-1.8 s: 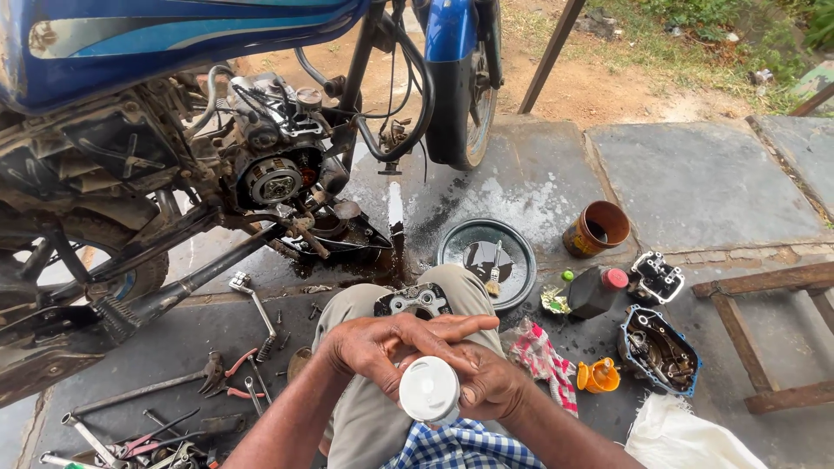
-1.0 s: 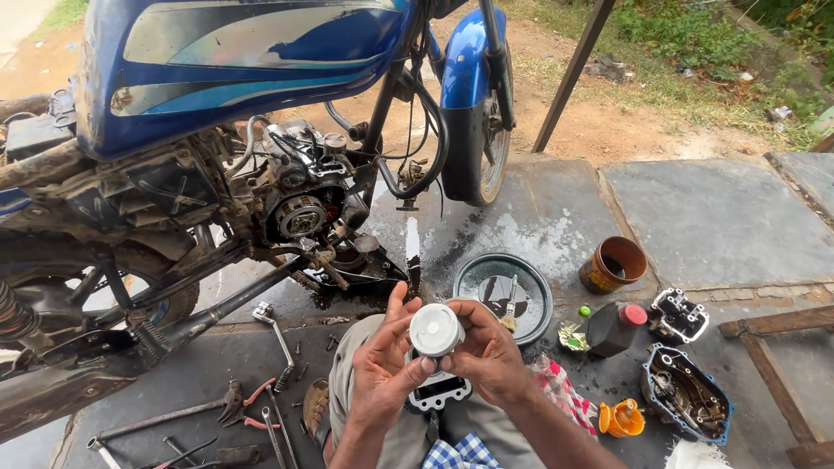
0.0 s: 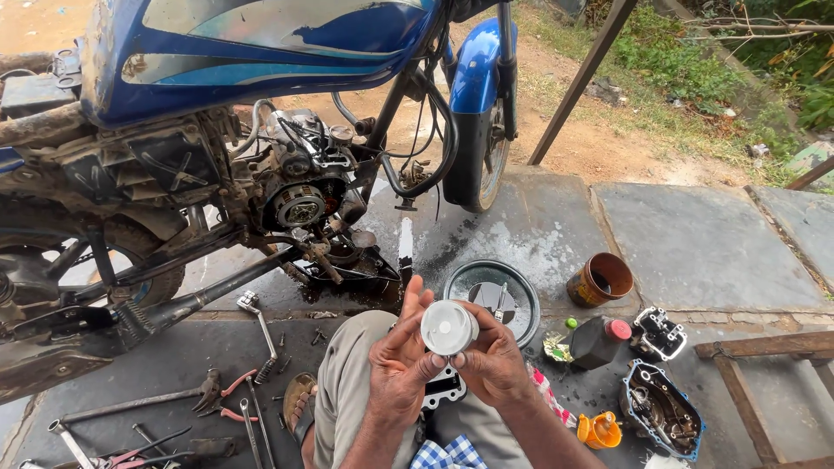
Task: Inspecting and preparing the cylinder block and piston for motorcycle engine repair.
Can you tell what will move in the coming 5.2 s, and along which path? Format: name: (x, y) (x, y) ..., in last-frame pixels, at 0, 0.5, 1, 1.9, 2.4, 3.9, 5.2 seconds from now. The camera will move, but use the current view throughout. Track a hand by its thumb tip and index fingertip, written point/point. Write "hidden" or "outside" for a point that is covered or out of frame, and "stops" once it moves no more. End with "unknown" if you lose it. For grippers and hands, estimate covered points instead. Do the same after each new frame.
silver piston: (447, 327) (455, 330) (459, 376) (457, 373) (460, 367) (473, 300) (450, 228)
black finned cylinder block: (440, 379) (440, 379) (440, 379) (440, 379) (440, 379) (439, 348) (429, 363)
left hand: (441, 362)/(430, 312) (454, 368)/(436, 321) (429, 408)/(458, 347) (454, 409)/(457, 350) (466, 407)/(457, 350) (454, 410)/(402, 320) (390, 357)/(410, 341)
right hand: (459, 359)/(448, 305) (465, 365)/(447, 308) (495, 368)/(448, 389) (477, 412)/(471, 344) (475, 401)/(461, 346) (487, 321)/(473, 284) (475, 232)/(440, 218)

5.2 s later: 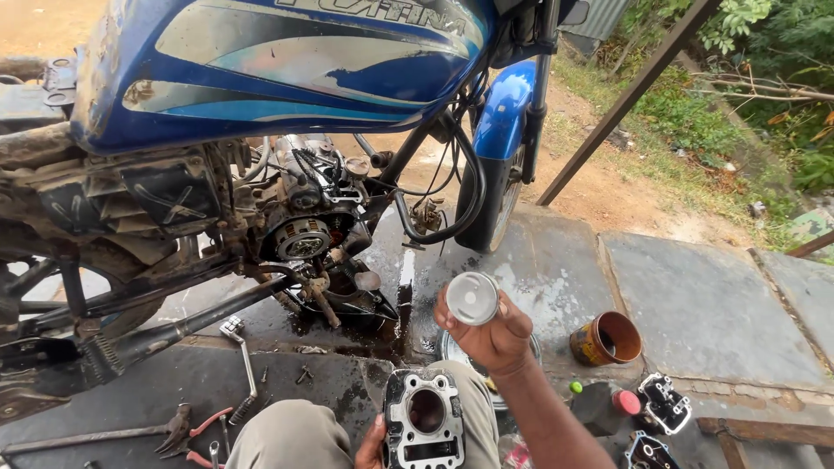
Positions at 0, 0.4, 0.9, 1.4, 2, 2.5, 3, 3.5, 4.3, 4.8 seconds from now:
silver piston: (472, 298) (482, 312) (488, 326) (453, 294) (422, 296) (413, 312) (411, 319) (418, 323) (454, 333) (491, 350)
black finned cylinder block: (424, 419) (413, 412) (378, 372) (348, 333) (355, 337) (356, 343) (343, 346) (343, 345) (363, 363) (408, 397)
left hand: (383, 410)/(406, 394) (366, 414)/(389, 395) (322, 368)/(357, 346) (302, 337)/(327, 318) (315, 339)/(335, 326) (329, 342)/(332, 331) (340, 345)/(324, 327) (338, 345)/(323, 326) (317, 353)/(360, 331) (358, 385)/(396, 367)
right hand: (501, 308)/(462, 285) (516, 324)/(465, 302) (523, 345)/(471, 307) (479, 309)/(449, 274) (443, 313)/(423, 273) (429, 332)/(414, 292) (422, 343)/(411, 301) (431, 344)/(420, 304) (475, 354)/(450, 310) (517, 376)/(485, 339)

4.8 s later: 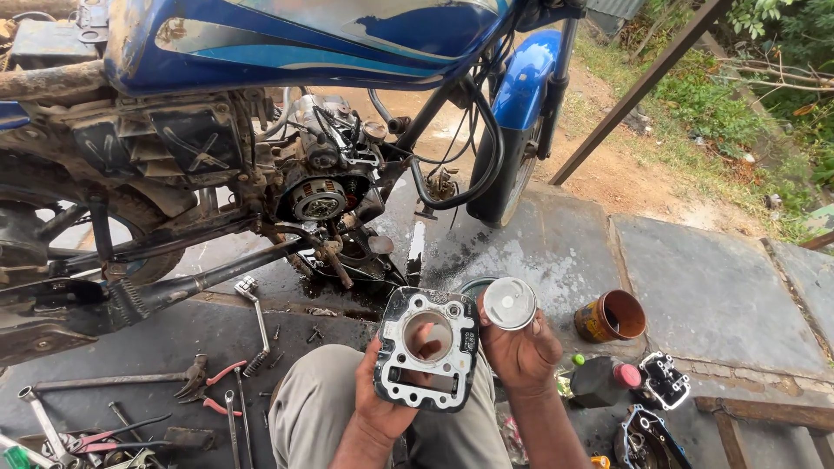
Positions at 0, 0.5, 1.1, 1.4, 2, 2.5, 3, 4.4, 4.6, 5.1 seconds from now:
silver piston: (509, 304) (525, 308) (511, 313) (500, 319) (493, 325) (504, 324) (480, 313) (450, 326) (453, 324) (487, 354)
black finned cylinder block: (426, 347) (451, 354) (444, 358) (451, 364) (431, 370) (393, 304) (386, 220) (360, 296) (361, 314) (366, 356)
left hand: (378, 335)/(414, 322) (398, 336)/(433, 332) (431, 339)/(400, 329) (490, 386)/(406, 329) (448, 376)/(394, 314) (421, 327)/(370, 255) (427, 232)/(360, 160) (353, 243)/(356, 219) (351, 260)/(360, 247) (341, 305)/(363, 300)
right hand: (534, 327)/(504, 294) (549, 329)/(525, 300) (533, 329)/(510, 306) (524, 333)/(497, 311) (517, 339)/(493, 313) (529, 339)/(502, 310) (503, 327)/(476, 300) (479, 335)/(444, 312) (481, 334)/(444, 313) (523, 360)/(458, 342)

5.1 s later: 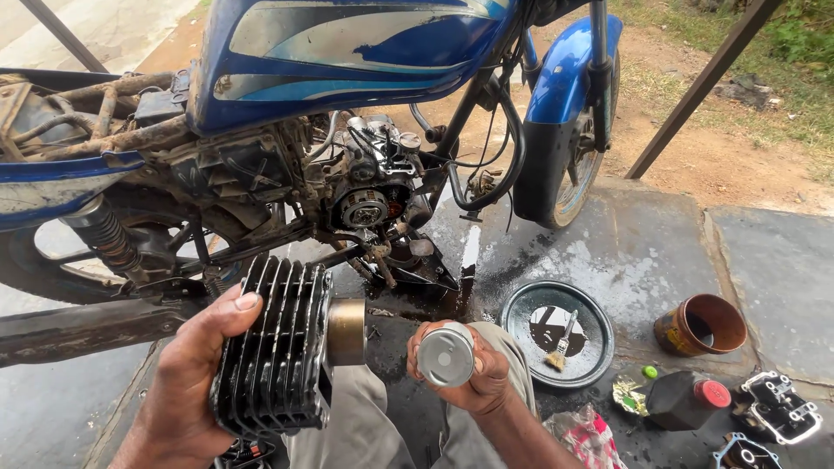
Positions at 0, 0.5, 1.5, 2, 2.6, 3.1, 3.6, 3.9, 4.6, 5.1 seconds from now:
silver piston: (446, 356) (455, 339) (526, 397) (532, 408) (504, 402) (497, 394) (492, 393) (488, 393) (488, 392) (481, 404)
black finned cylinder block: (279, 345) (292, 371) (413, 374) (416, 376) (382, 397) (388, 415) (391, 423) (390, 420) (391, 414) (395, 412)
left hand: (250, 298)/(284, 296) (240, 324)/(274, 313) (369, 345)/(425, 318) (373, 347)/(431, 319) (335, 366)/(394, 332) (339, 379)/(408, 347) (342, 387)/(415, 353) (340, 383)/(411, 350) (337, 380)/(407, 347) (346, 380)/(408, 351)
right hand: (480, 363)/(422, 342) (486, 346)/(432, 333) (559, 403)/(509, 389) (567, 413)/(507, 395) (531, 430)/(488, 391) (489, 427)/(507, 370) (483, 418)/(507, 375) (483, 422)/(504, 371) (516, 394)/(505, 373) (505, 406)/(489, 371)

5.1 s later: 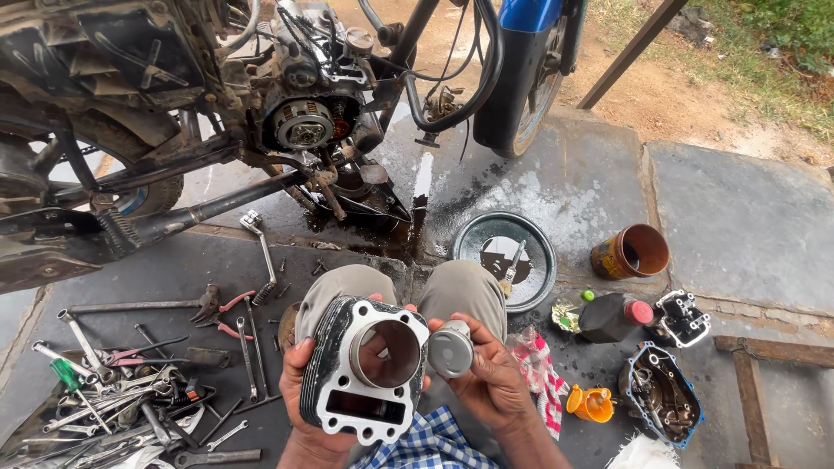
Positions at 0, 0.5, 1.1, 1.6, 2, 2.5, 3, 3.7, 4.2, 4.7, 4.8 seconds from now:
silver piston: (450, 350) (481, 341) (486, 330) (528, 326) (540, 313) (520, 317) (489, 323) (452, 297) (418, 294) (408, 295) (408, 296)
black finned cylinder block: (366, 369) (351, 352) (361, 329) (412, 343) (413, 351) (402, 334) (367, 315) (374, 303) (368, 306) stops
left hand: (307, 338)/(378, 302) (296, 329)/(341, 312) (319, 331)/(337, 249) (437, 391)/(398, 313) (443, 383)/(456, 362) (429, 372)/(381, 288) (323, 284)/(359, 283) (335, 270)/(374, 270) (332, 273)/(370, 273) stops
right hand: (476, 352)/(456, 316) (510, 352)/(485, 309) (511, 351)/(505, 301) (546, 350)/(540, 305) (557, 335)/(553, 292) (537, 339)/(536, 292) (513, 348)/(509, 294) (460, 325)/(477, 278) (430, 324)/(430, 278) (421, 324)/(413, 280) (421, 323)/(412, 279)

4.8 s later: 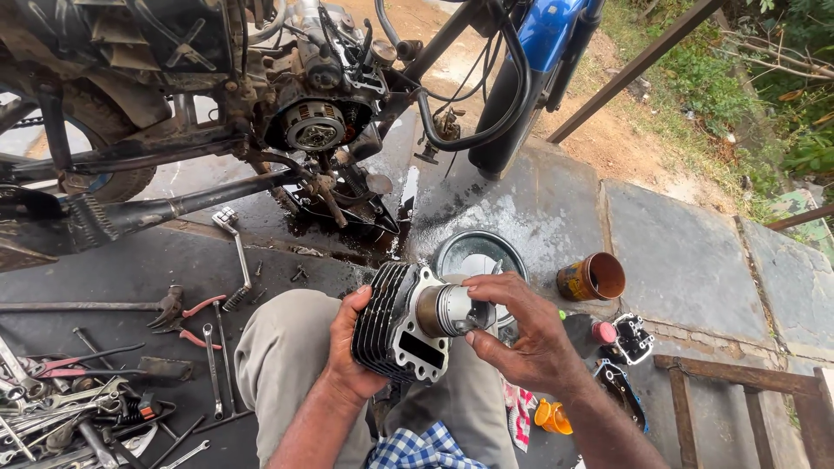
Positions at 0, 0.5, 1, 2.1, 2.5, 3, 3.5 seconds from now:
silver piston: (463, 310) (461, 305) (461, 301) (443, 312) (447, 314) (453, 316) (447, 310)
black finned cylinder block: (401, 322) (413, 322) (430, 325) (435, 330) (441, 330) (451, 324) (453, 309)
left hand: (364, 286)/(407, 286) (374, 285)/(422, 289) (386, 288)/(460, 290) (383, 307)/(400, 316) (380, 326)/(381, 316) (451, 351)/(457, 281) (441, 342)/(447, 293)
right hand: (473, 338)/(472, 294) (480, 330)/(471, 284) (497, 336)/(496, 251) (446, 384)/(489, 284) (442, 383)/(475, 289) (441, 388)/(479, 284) (460, 383)/(496, 285)

